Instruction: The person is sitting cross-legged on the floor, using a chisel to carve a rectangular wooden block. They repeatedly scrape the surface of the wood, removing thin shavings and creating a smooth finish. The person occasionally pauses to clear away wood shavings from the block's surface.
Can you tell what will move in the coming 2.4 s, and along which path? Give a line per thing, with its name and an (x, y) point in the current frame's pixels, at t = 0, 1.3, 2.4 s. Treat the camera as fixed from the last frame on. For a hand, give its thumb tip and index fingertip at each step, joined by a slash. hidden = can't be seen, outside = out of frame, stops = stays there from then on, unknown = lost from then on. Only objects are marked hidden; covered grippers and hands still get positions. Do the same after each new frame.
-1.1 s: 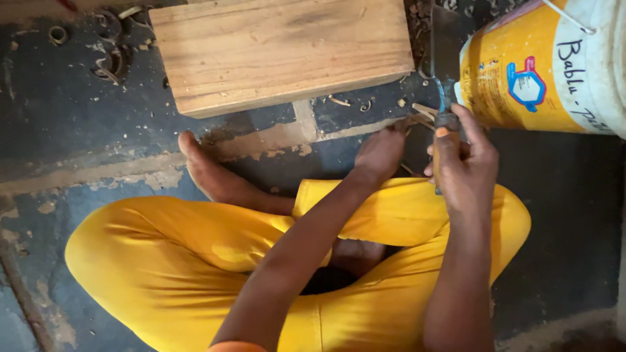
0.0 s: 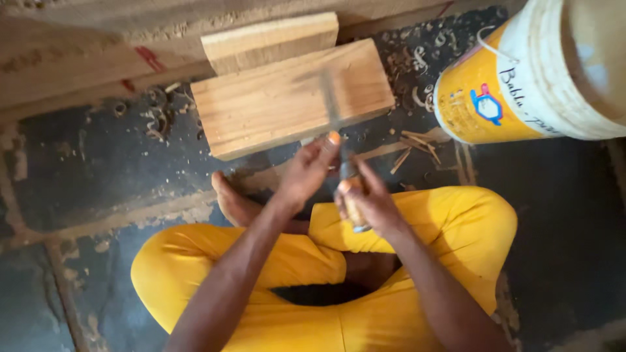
wide chisel with wooden handle: (344, 156) (292, 120) (280, 123)
left hand: (336, 143)/(341, 146) (300, 116)/(304, 123) (295, 113)/(294, 121)
right hand: (341, 186)/(342, 153) outside (572, 45)/(572, 40)

